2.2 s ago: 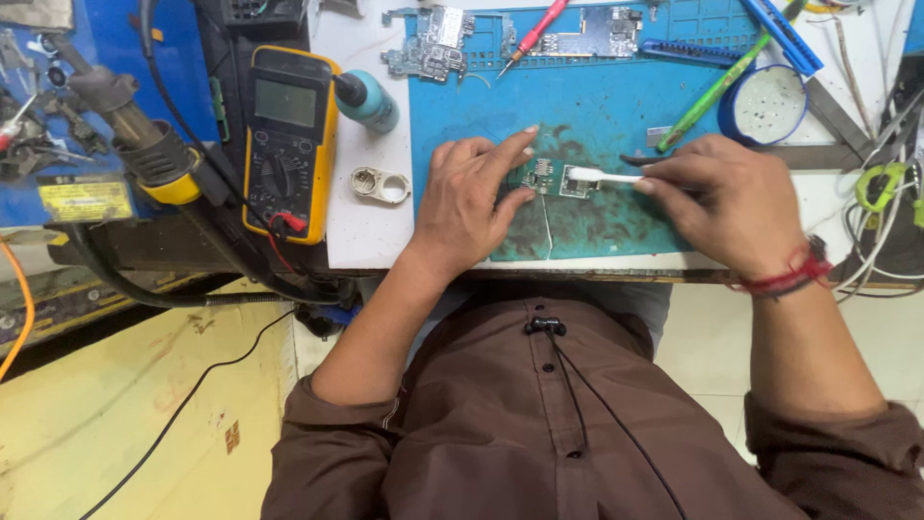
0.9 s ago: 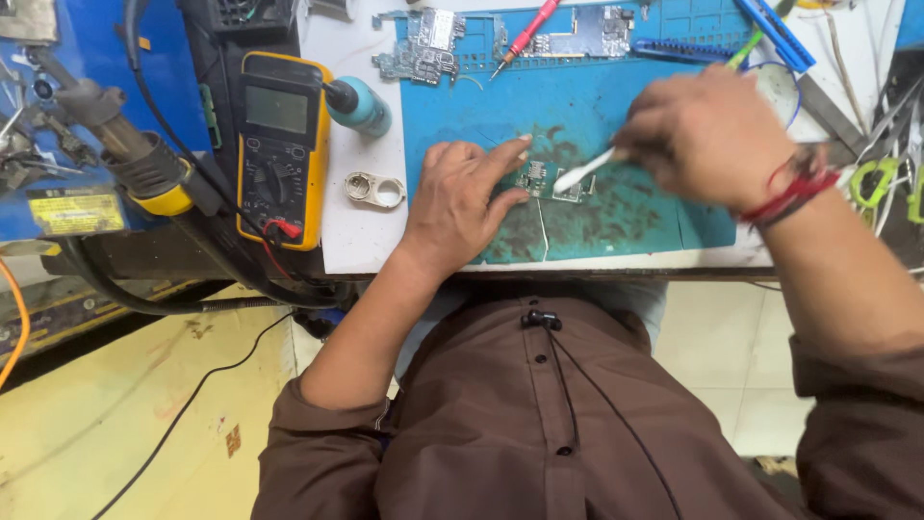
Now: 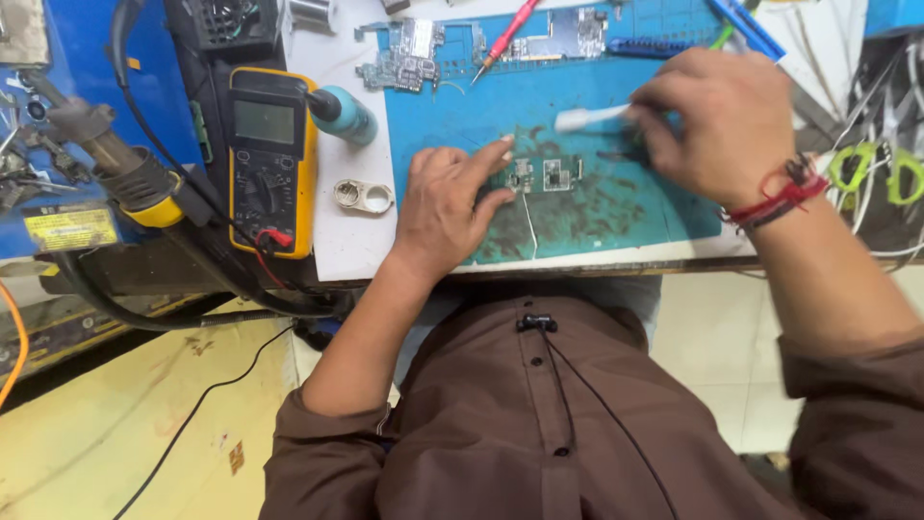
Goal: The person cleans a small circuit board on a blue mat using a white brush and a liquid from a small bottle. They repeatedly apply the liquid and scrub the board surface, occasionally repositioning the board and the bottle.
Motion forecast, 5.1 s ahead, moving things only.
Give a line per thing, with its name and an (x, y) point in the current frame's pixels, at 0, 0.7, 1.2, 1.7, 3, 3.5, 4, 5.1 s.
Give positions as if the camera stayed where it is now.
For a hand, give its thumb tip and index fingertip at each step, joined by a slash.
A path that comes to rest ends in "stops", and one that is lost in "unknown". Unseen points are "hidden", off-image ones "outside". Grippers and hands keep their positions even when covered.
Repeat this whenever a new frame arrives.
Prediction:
white and red toothbrush: (635, 110) (612, 189) (563, 183) (569, 192) (618, 202) (616, 197) (579, 204) (565, 210)
small green circuit board: (543, 175) (515, 187) (520, 190) (522, 192) (525, 201) (516, 199) (508, 196) (489, 193)
small teal bottle with black nozzle: (344, 116) (344, 116) (344, 116) (344, 116) (344, 116) (344, 116) (406, 145) (433, 141)
left hand: (515, 197)/(512, 138) (532, 229)/(492, 135) (534, 235)/(502, 129) (535, 235)/(502, 126) (547, 236)/(510, 152) (423, 172)/(329, 145) (434, 155)/(390, 114) (422, 164)/(423, 112)
right hand: (638, 120)/(648, 115) (609, 187)/(606, 169) (564, 197)/(561, 183) (559, 199)/(558, 190) (614, 201)/(617, 184) (611, 206)/(617, 183) (548, 222)/(561, 185) (565, 227)/(553, 206)

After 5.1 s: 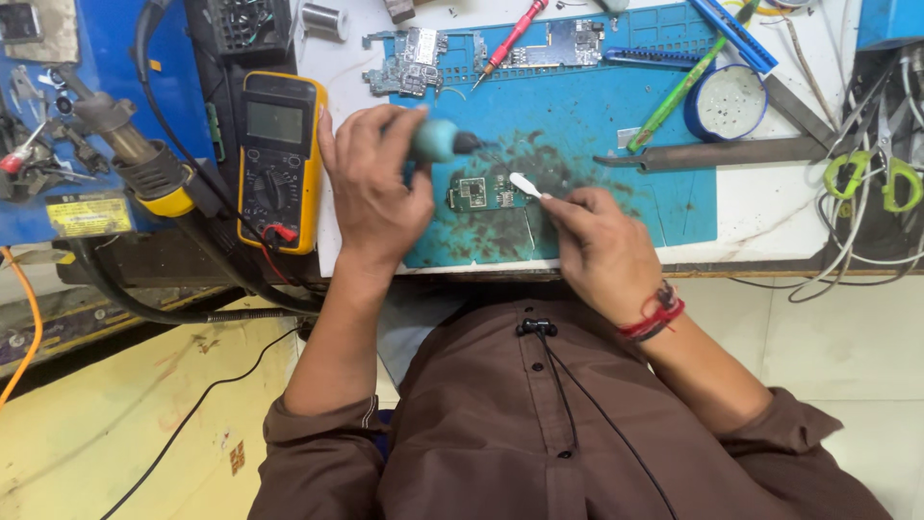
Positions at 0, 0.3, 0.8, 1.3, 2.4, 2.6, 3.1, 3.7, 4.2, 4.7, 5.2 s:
white and red toothbrush: (560, 209) (554, 210) (548, 184) (599, 176) (590, 134) (583, 150) (583, 138) (591, 129) (611, 163) (581, 205) (587, 213)
small green circuit board: (489, 192) (489, 192) (489, 192) (500, 191) (499, 196) (502, 197) (498, 192) (498, 191) (508, 189) stops
small teal bottle with black nozzle: (433, 142) (387, 113) stops
left hand: (422, 164)/(423, 113) (417, 133)/(377, 86) (468, 206)/(441, 166) (501, 213)/(509, 157) (504, 212)/(511, 175) (504, 211)/(511, 174) (505, 213)/(513, 175) (503, 213)/(510, 175) (515, 208)/(511, 179) (519, 204)/(520, 178) (517, 205)/(519, 176)
right hand: (560, 226)/(549, 205) (563, 233)/(539, 200) (558, 209)/(535, 181) (591, 196)/(567, 187) (595, 185)/(552, 183) (583, 182)/(546, 188) (583, 189)/(542, 188) (586, 191)/(557, 186) (599, 178)/(582, 160) (583, 215)/(558, 189) (581, 214)/(556, 185)

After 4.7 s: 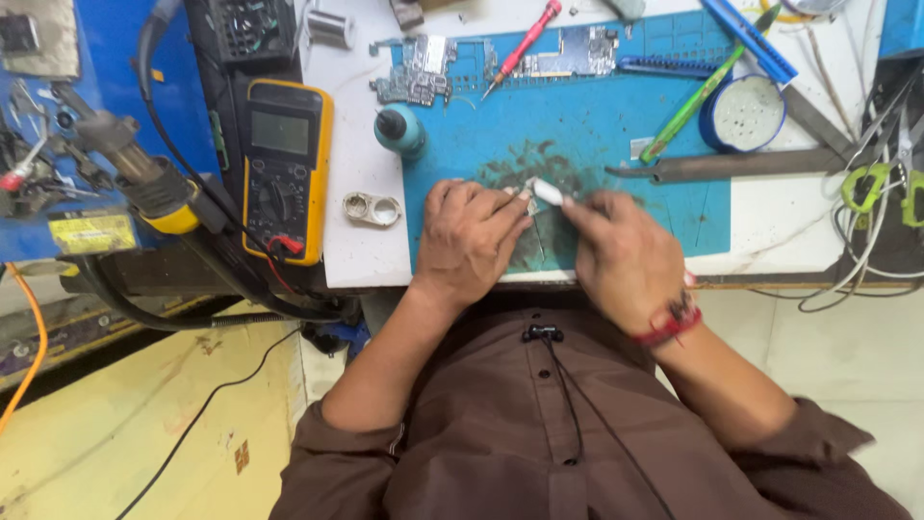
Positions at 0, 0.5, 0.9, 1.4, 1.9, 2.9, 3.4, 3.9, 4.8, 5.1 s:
white and red toothbrush: (588, 220) (594, 228) (573, 195) (563, 206) (564, 211) (602, 234) (586, 230) (566, 235) (569, 223) (566, 175)
right hand: (590, 230)/(565, 204) (588, 229)/(562, 199) (583, 229)/(561, 196) (576, 241)/(551, 201) (578, 248)/(551, 207) (599, 258)/(578, 221) (578, 253)/(571, 221) (566, 260)/(556, 224) (572, 242)/(559, 205) (564, 193)/(567, 161)

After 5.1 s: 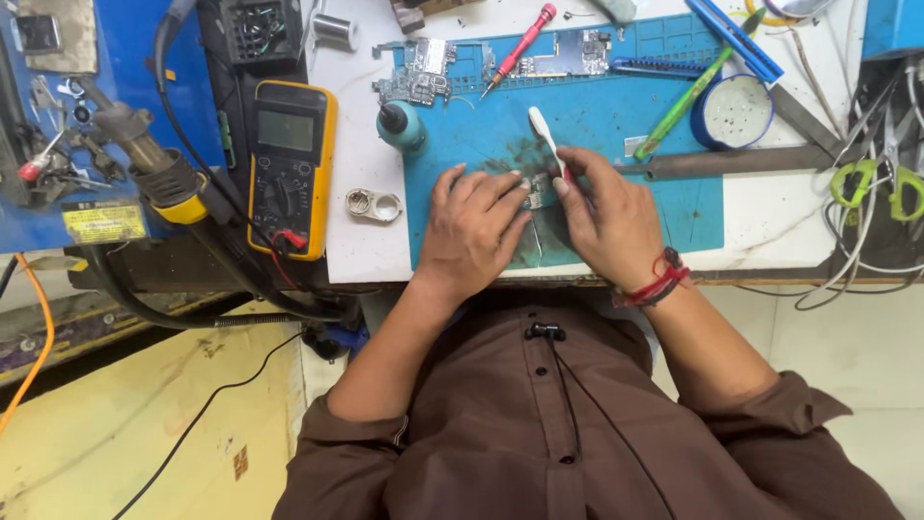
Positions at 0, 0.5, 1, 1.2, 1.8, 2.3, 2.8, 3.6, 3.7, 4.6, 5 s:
white and red toothbrush: (563, 169) (577, 226) (566, 214) (559, 202) (557, 186) (542, 167) (595, 219) (561, 221) (555, 219) (579, 224) (559, 218)
small green circuit board: (523, 192) (517, 167) (521, 165) (519, 164) (519, 168) (515, 171) (515, 182) (503, 179) stops
small teal bottle with black nozzle: (400, 126) (400, 126) (400, 126) (400, 126) (400, 126) (400, 126) (400, 126) (400, 126) (400, 126) (431, 147) (448, 167)
left hand: (523, 218)/(522, 187) (529, 217)/(512, 179) (533, 222)/(517, 182) (533, 221)/(517, 181) (532, 225)/(516, 187) (530, 226)/(516, 186) (543, 219)/(514, 137) (521, 211)/(479, 140) (519, 213)/(469, 141) (436, 154)/(414, 111) (431, 174)/(449, 148)
right hand: (562, 186)/(564, 156) (568, 233)/(565, 208) (568, 237)/(560, 212) (569, 231)/(563, 209) (562, 218)/(552, 195) (551, 211)/(544, 174) (597, 209)/(581, 190) (569, 241)/(551, 215) (556, 235)/(541, 212) (579, 238)/(576, 208) (557, 237)/(551, 209)

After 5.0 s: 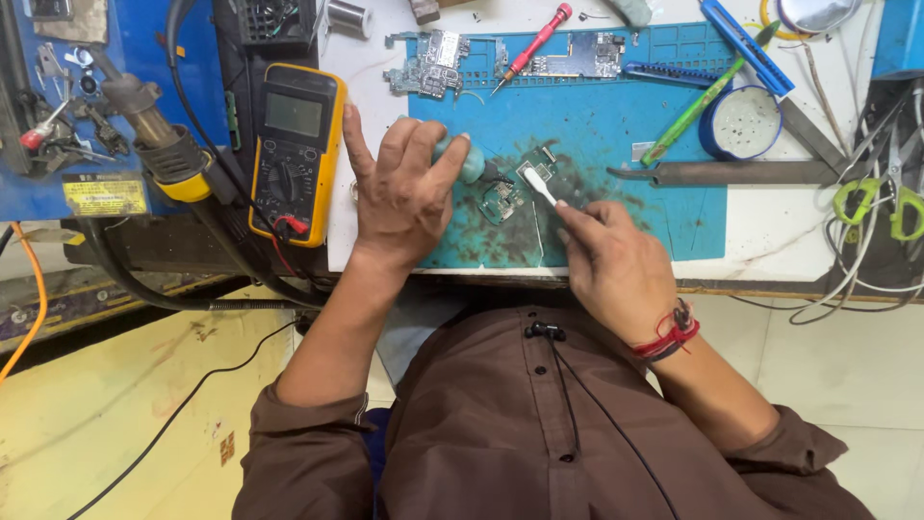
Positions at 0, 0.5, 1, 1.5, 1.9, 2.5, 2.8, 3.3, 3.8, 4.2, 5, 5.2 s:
white and red toothbrush: (569, 215) (570, 209) (566, 211) (592, 202) (603, 192) (586, 180) (579, 187) (587, 188) (612, 174) (601, 177) (594, 176) (591, 179)
small green circuit board: (520, 185) (520, 185) (520, 185) (520, 185) (520, 185) (538, 158) (544, 152) (544, 156) (546, 159) (548, 164) (538, 168) (541, 165)
small teal bottle with black nozzle: (459, 159) (457, 163) (461, 162) (439, 149) (423, 126) stops
left hand: (441, 165)/(461, 140) (433, 167)/(454, 144) (436, 170)/(454, 146) (455, 169)/(433, 128) (445, 153)/(378, 117) (532, 208)/(514, 151) (534, 205)/(512, 149) (533, 205)/(512, 152) (534, 205)/(515, 153) (535, 204)/(517, 153) (533, 210)/(532, 182) (534, 213)/(533, 185)
right hand: (565, 234)/(561, 206) (567, 235)/(560, 207) (574, 229)/(565, 202) (590, 214)/(591, 185) (599, 210)/(596, 182) (588, 211)/(566, 183) (592, 209)/(567, 173) (598, 210)/(574, 176) (613, 222)/(585, 187) (604, 201)/(577, 169) stops

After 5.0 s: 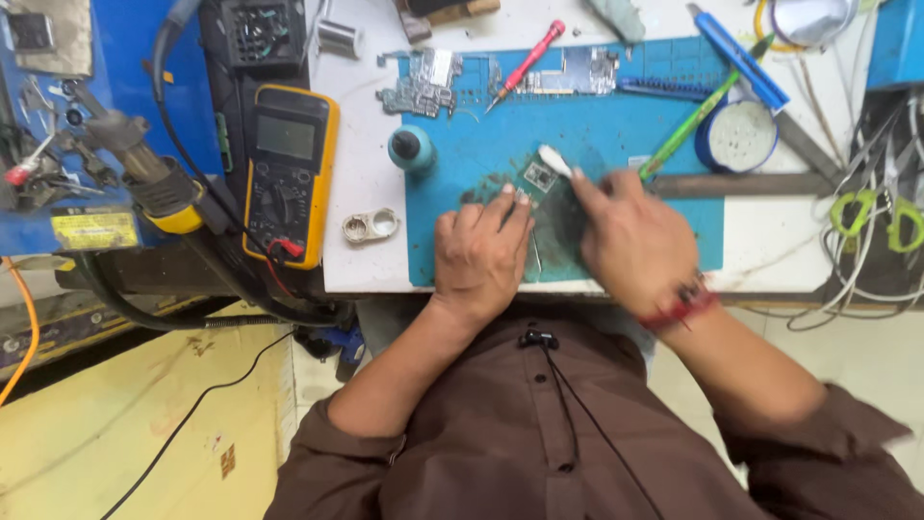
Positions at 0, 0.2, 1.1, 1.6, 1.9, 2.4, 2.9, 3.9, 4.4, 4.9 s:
white and red toothbrush: (588, 188) (585, 190) (597, 157) (595, 223) (588, 218) (592, 222) (615, 170) (594, 209) (534, 209) (595, 136)
small green circuit board: (530, 186) (531, 182) (528, 188) (530, 206) (526, 207) (529, 207) (537, 201) (518, 203) (501, 211) hidden
small teal bottle with black nozzle: (413, 149) (413, 149) (413, 149) (413, 149) (413, 149) (413, 149) (413, 149) outside outside outside
left hand: (527, 223)/(525, 196) (529, 226)/(527, 198) (514, 225)/(515, 198) (537, 223)/(542, 195) (528, 228)/(540, 196) (530, 229)/(543, 194) (541, 220)/(544, 192) outside (431, 114)/(364, 50) (419, 115)/(400, 60)
right hand: (594, 213)/(569, 170) (594, 214)/(570, 174) (595, 179)/(587, 147) (593, 241)/(586, 214) (599, 246)/(581, 210) (606, 246)/(581, 206) (611, 176)/(614, 147) (570, 217)/(588, 188) (523, 231)/(522, 187) (570, 164)/(582, 138)

